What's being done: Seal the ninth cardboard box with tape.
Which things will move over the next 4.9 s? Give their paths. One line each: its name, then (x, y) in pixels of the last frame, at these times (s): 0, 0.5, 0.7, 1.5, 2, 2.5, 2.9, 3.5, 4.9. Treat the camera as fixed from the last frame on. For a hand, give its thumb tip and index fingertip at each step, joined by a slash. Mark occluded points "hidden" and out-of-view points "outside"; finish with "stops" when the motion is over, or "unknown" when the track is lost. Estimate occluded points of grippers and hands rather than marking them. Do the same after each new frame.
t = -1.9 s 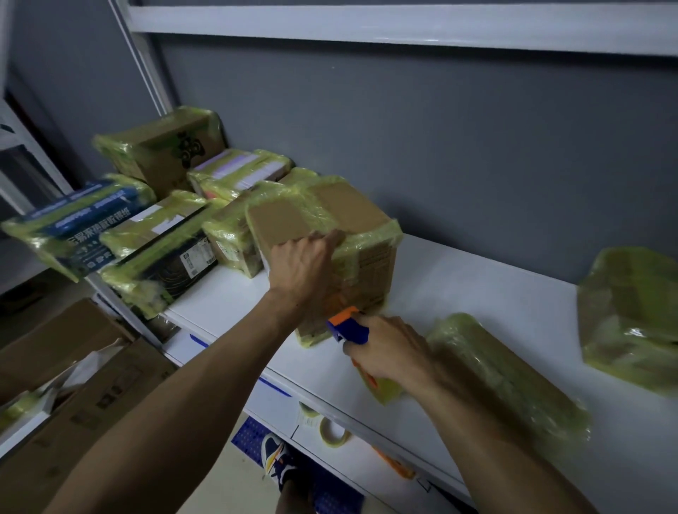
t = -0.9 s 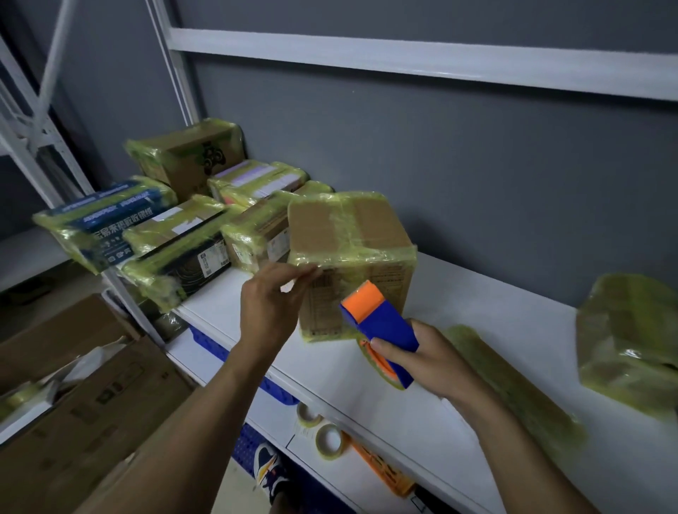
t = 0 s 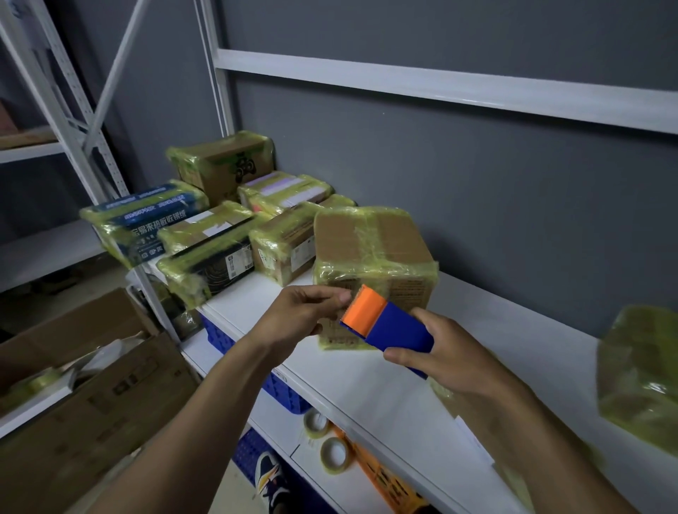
blue and orange tape dispenser: (390, 327) (385, 326) (384, 325) (383, 267) (379, 263) (382, 260) (386, 260) (384, 261) (405, 265)
left hand: (346, 295)/(353, 295) (336, 299)/(342, 301) (328, 292)/(331, 294) (287, 258)/(288, 260) (299, 278)/(303, 271) (308, 268)/(302, 260) (322, 268)/(332, 256) (332, 272)/(331, 248) (355, 275)/(358, 260)
right hand: (381, 352)/(395, 338) (382, 337)/(397, 336) (382, 336)/(398, 333) (365, 275)/(418, 271) (357, 275)/(400, 257) (358, 272)/(402, 251) (362, 271)/(404, 252) (364, 274)/(404, 257) (383, 276)/(427, 260)

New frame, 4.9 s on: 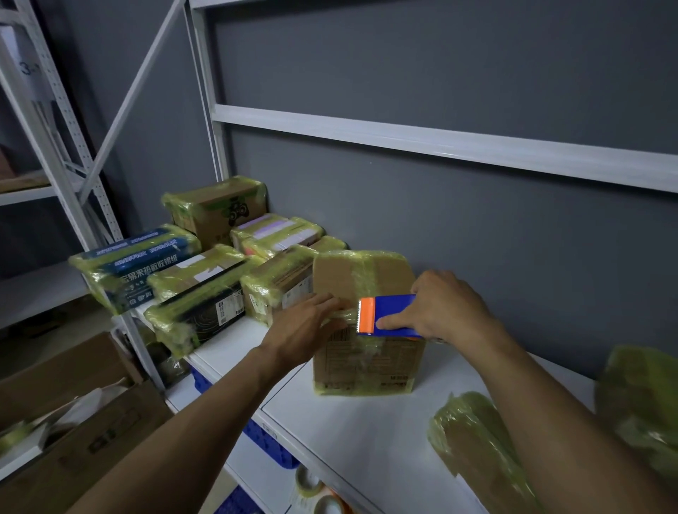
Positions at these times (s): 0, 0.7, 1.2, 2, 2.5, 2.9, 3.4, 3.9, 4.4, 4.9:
blue and orange tape dispenser: (396, 316) (415, 320) (415, 320) (437, 316) (441, 324) (441, 325) (444, 332) (441, 334) (453, 343) (442, 346)
left hand: (346, 324)/(349, 308) (345, 322)/(350, 316) (366, 330)/(365, 316) (351, 317)/(359, 301) (381, 330)/(373, 322) (379, 325)/(389, 309) (357, 320)/(368, 312) (381, 334)/(384, 314) (370, 324)/(375, 313) (387, 335)/(391, 315)
right hand: (374, 327)/(418, 310) (393, 330)/(440, 315) (390, 329)/(436, 312) (420, 324)/(463, 317) (421, 328)/(465, 324) (423, 330)/(465, 327) (425, 336)/(470, 334) (421, 336)/(468, 339) (432, 346)/(479, 354) (419, 346)/(469, 352)

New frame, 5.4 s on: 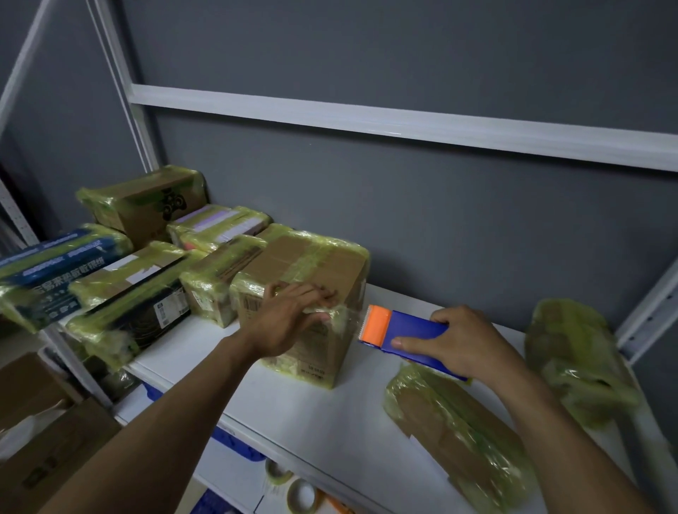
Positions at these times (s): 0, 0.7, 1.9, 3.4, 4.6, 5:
blue and orange tape dispenser: (409, 337) (412, 345) (379, 331) (405, 301) (357, 325) (347, 321)
cube-shaped taped cardboard box: (301, 306) (306, 306) (302, 305) (332, 313) (317, 306) (317, 306)
left hand: (329, 313)/(336, 296) (352, 323)/(320, 299) (348, 313)/(325, 302) (369, 333)/(355, 309) (306, 306)/(320, 306) (293, 306)/(305, 304)
right hand: (394, 343)/(435, 348) (392, 350)/(431, 350) (362, 334)/(399, 323) (393, 297)/(426, 321) (348, 331)/(367, 329) (340, 327)/(358, 323)

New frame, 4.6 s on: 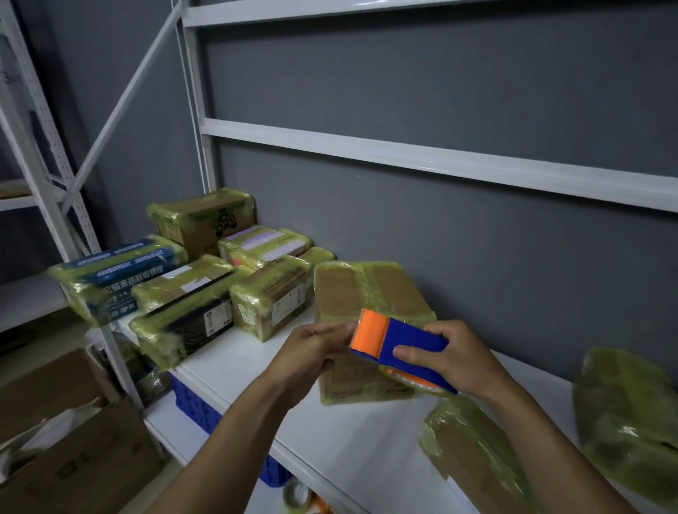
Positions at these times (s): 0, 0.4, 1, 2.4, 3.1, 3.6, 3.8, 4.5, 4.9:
blue and orange tape dispenser: (403, 350) (394, 345) (379, 342) (377, 317) (380, 314) (384, 317) (384, 318) (409, 321) (411, 321)
left hand: (353, 326)/(365, 328) (341, 326)/(352, 325) (301, 317)/(303, 315) (307, 331)/(313, 328) (312, 316)/(297, 319) (331, 327)/(337, 314) (334, 332)/(327, 300) (331, 326)/(338, 303) (354, 332)/(349, 311)
right hand: (396, 354)/(411, 356) (391, 349)/(402, 348) (366, 349)/(412, 347) (355, 325)/(394, 306) (355, 323)/(396, 308) (363, 324)/(403, 314) (364, 326)/(405, 314) (389, 328)/(424, 314) (390, 328)/(426, 316)

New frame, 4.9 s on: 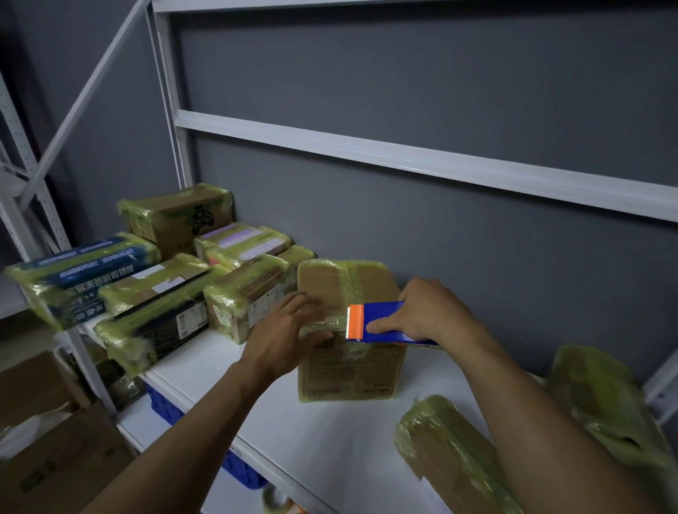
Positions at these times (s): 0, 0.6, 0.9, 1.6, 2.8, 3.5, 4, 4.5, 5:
blue and orange tape dispenser: (388, 322) (399, 324) (395, 327) (412, 323) (421, 337) (421, 345) (431, 348) (422, 358) (444, 371)
cube-shaped taped cardboard box: (351, 330) (347, 329) (344, 331) (337, 327) (332, 332) (330, 334) (329, 326) stops
left hand: (331, 333)/(326, 311) (322, 323)/(327, 317) (319, 329)/(331, 310) (325, 325)/(329, 314) (339, 332)/(351, 318) (358, 336)/(356, 333) (344, 332)/(343, 328) (363, 348)/(362, 335) (359, 345)/(359, 335)
right hand: (367, 329)/(403, 317) (379, 329)/(416, 324) (374, 334)/(413, 324) (387, 328)/(429, 324) (399, 343)/(440, 338) (400, 347)/(441, 350) (412, 354)/(450, 353) (402, 361)/(439, 364) (427, 372)/(464, 379)

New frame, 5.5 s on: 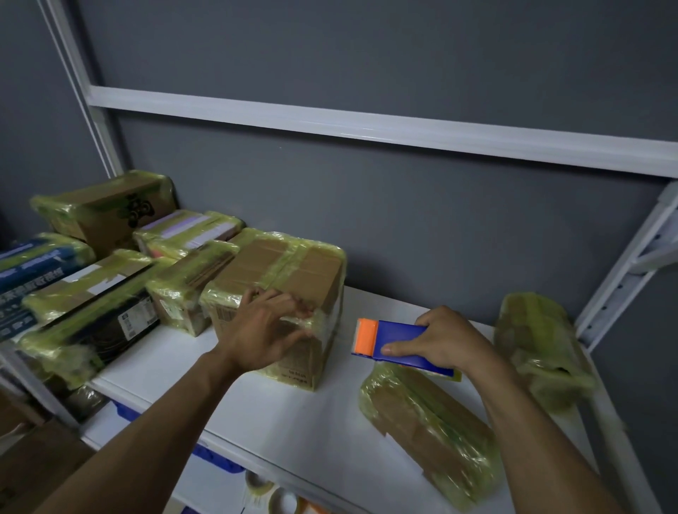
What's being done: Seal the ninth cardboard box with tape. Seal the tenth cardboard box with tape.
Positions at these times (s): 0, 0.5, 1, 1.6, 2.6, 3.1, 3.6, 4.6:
blue and orange tape dispenser: (400, 344) (368, 336) (358, 329) (370, 320) (383, 340) (390, 344) (403, 344) (365, 383)
cube-shaped taped cardboard box: (278, 307) (269, 309) (269, 306) (272, 311) (281, 267) stops
long flat taped cardboard box: (428, 431) (428, 431) (428, 431) (428, 431) (428, 431) (428, 431) (412, 418) (374, 414)
left hand: (313, 331)/(307, 316) (330, 323)/(306, 295) (322, 315)/(307, 299) (323, 326)/(305, 304) (295, 292)/(293, 256) (345, 332)/(332, 299) (371, 369)/(361, 382) (309, 382)/(317, 367)
right hand: (381, 350)/(416, 349) (348, 342)/(384, 340) (340, 336)/(379, 327) (360, 323)/(390, 331) (380, 331)/(399, 357) (387, 332)/(406, 361) (399, 334)/(414, 358) (357, 373)/(373, 368)

